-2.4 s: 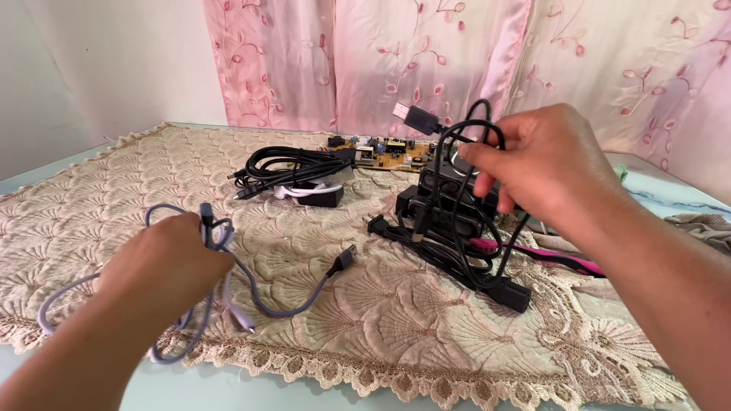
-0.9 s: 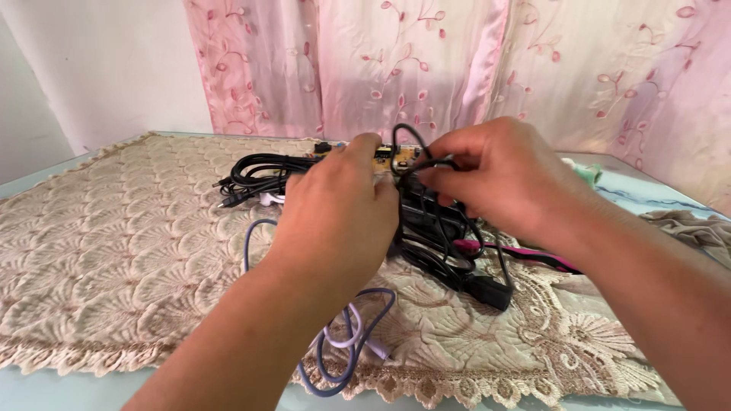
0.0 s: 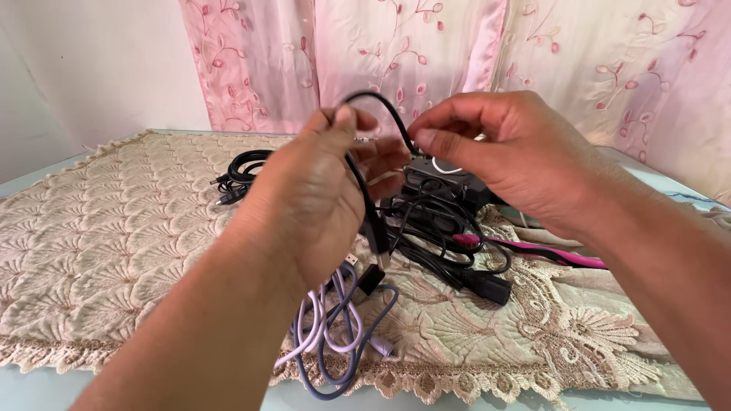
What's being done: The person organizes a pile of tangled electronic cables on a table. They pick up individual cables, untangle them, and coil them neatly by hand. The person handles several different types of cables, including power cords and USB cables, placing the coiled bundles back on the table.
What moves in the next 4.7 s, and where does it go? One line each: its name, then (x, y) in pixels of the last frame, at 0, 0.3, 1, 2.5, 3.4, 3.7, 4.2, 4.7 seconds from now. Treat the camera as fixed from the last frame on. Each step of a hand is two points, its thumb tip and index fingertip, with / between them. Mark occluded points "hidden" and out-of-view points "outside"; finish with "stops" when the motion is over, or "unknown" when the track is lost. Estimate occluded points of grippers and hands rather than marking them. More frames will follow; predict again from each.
black USB cable: (386, 154) (380, 124) (337, 151) (358, 157) (337, 177) (340, 211) (383, 201) (396, 187)
left hand: (348, 111)/(369, 123) (304, 84)/(329, 93) (256, 101)/(279, 86) (282, 82)/(303, 83) (270, 90)/(296, 99) (305, 125)/(321, 147) (446, 195)/(414, 206) (414, 176)/(406, 211)
right hand: (423, 144)/(413, 143) (418, 131)/(415, 117) (379, 186)/(373, 172) (393, 202)/(384, 223) (447, 193)/(437, 198) (442, 156)/(439, 163) (401, 156)/(395, 125) (404, 123)/(400, 131)

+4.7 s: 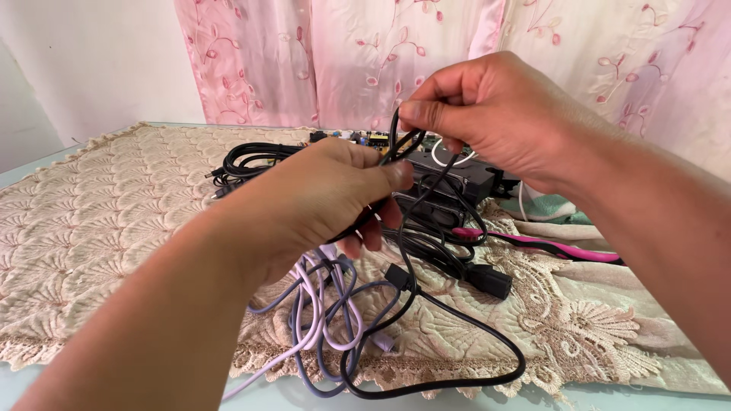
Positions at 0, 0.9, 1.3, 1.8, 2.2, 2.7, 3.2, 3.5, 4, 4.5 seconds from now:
black USB cable: (394, 183) (380, 160) (387, 128) (408, 113) (404, 103) (405, 120) (402, 133) (328, 120) (324, 126) (287, 168)
left hand: (413, 171)/(405, 207) (371, 108)/(409, 146) (381, 99)/(391, 130) (402, 87)/(422, 142) (381, 69)/(405, 134) (406, 74)/(413, 125) (400, 80)/(416, 129) (296, 54)/(330, 95) (276, 37)/(308, 80) (275, 112)/(294, 136)
right hand: (403, 117)/(399, 125) (422, 65)/(400, 77) (431, 40)/(406, 64) (406, 19)/(371, 47) (413, 4)/(373, 24) (401, 16)/(370, 35) (405, 17)/(365, 54) (386, 87)/(349, 157) (349, 169)/(360, 214) (337, 247)/(342, 263)

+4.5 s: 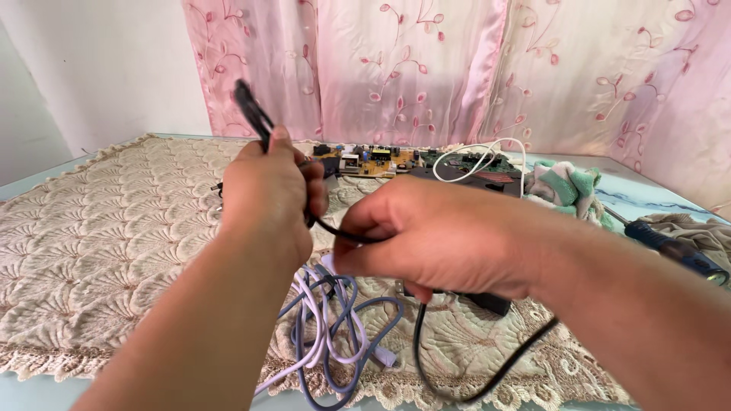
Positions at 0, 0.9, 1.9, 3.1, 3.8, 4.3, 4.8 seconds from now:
black USB cable: (291, 183) (366, 211) (390, 200) (326, 148) (302, 159) (409, 199) (356, 178)
left hand: (281, 128)/(298, 151) (375, 160)/(371, 251) (405, 161)/(393, 229) (285, 101)/(343, 131) (278, 101)/(312, 128) (414, 160)/(420, 206) (356, 119)/(372, 142)
right hand: (340, 261)/(344, 276) (411, 128)/(413, 134) (422, 98)/(423, 110) (359, 154)/(346, 186) (350, 216)/(366, 254) (434, 74)/(423, 100) (415, 66)/(382, 108)

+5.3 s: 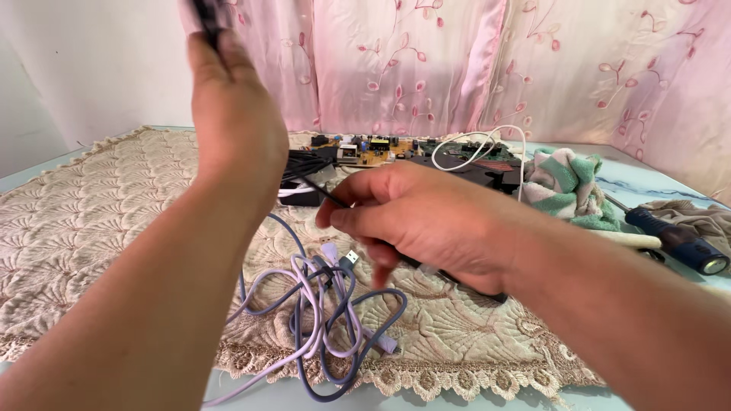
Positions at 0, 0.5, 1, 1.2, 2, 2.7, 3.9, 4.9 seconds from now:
black USB cable: (246, 103) (369, 181) (376, 181) (385, 187) (393, 207) (368, 222) (397, 228) (407, 205)
black elastic hair tie: hidden hidden hidden hidden hidden hidden (449, 242) (440, 217)
left hand: (229, 38)/(235, 39) (378, 138)/(366, 200) (386, 129)/(420, 196) (390, 152)/(398, 196) (409, 189)/(414, 220) (374, 201)/(385, 226) (404, 210)/(414, 232) (415, 201)/(416, 230)
right hand: (324, 218)/(316, 229) (381, 160)/(390, 143) (415, 120)/(407, 124) (416, 121)/(412, 131) (396, 145)/(410, 163) (652, 272)/(661, 266) (469, 212)/(460, 225) (434, 211)/(431, 213)

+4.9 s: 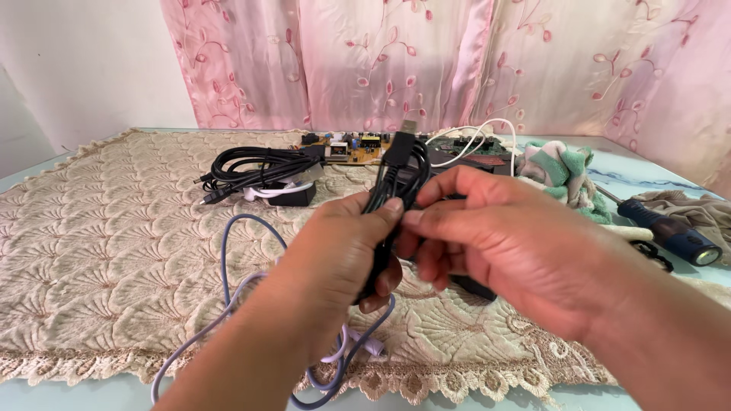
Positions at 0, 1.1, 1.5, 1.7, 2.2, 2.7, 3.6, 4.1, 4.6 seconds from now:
black USB cable: (391, 205) (378, 188) (395, 176) (361, 157) (318, 136) (343, 149) (348, 158) (324, 140) (323, 149)
black elastic hair tie: (425, 217) (479, 98) (436, 148) (396, 117) (365, 105) (370, 133) (358, 160) (328, 141) (328, 157)
left hand: (398, 201)/(400, 232) (405, 202)/(405, 224) (415, 162)/(433, 202) (357, 98)/(402, 171) (328, 95)/(371, 125) (347, 113)/(365, 139) (330, 122)/(324, 129) (283, 107)/(297, 115) (297, 122)/(301, 133)
right hand: (419, 211)/(417, 213) (474, 136)/(440, 98) (444, 133)/(427, 134) (415, 123)/(413, 131) (393, 104)/(387, 119) (392, 124)/(391, 143) (369, 187)/(365, 178) (378, 165)/(368, 178) (382, 167)/(369, 173)

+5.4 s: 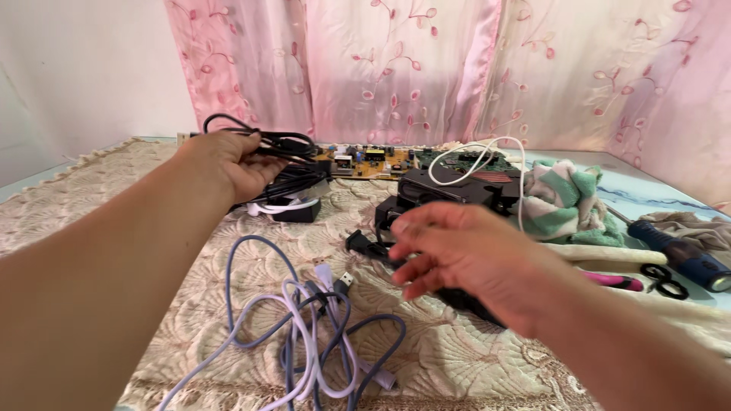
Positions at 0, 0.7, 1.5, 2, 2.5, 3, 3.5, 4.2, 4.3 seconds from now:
black USB cable: (260, 144) (282, 159) (282, 167) (268, 177) stops
bunch of lavender and blue-gray cables: (306, 331) (306, 331) (306, 331) (306, 331) (306, 331) (319, 326) (320, 262) (325, 252) (326, 264)
bundled black power cord: (434, 283) (434, 283) (434, 283) (434, 283) (434, 283) (419, 278) (437, 258) (450, 276) (451, 277)
left hand: (255, 135)/(267, 139) (274, 149)/(276, 159) (298, 170)/(301, 150) (285, 153)/(293, 143) (295, 271)/(273, 284) (330, 313)/(300, 300) (325, 248)/(293, 231) (328, 237)/(298, 225) (325, 247)/(297, 237)
right hand: (398, 223)/(399, 239) (399, 230)/(391, 244) (424, 205)/(414, 216) (410, 235)/(406, 242) (402, 279)/(407, 283) (410, 336)/(409, 315) (472, 291)/(436, 274) (445, 291)/(443, 260) (446, 291)/(446, 265)

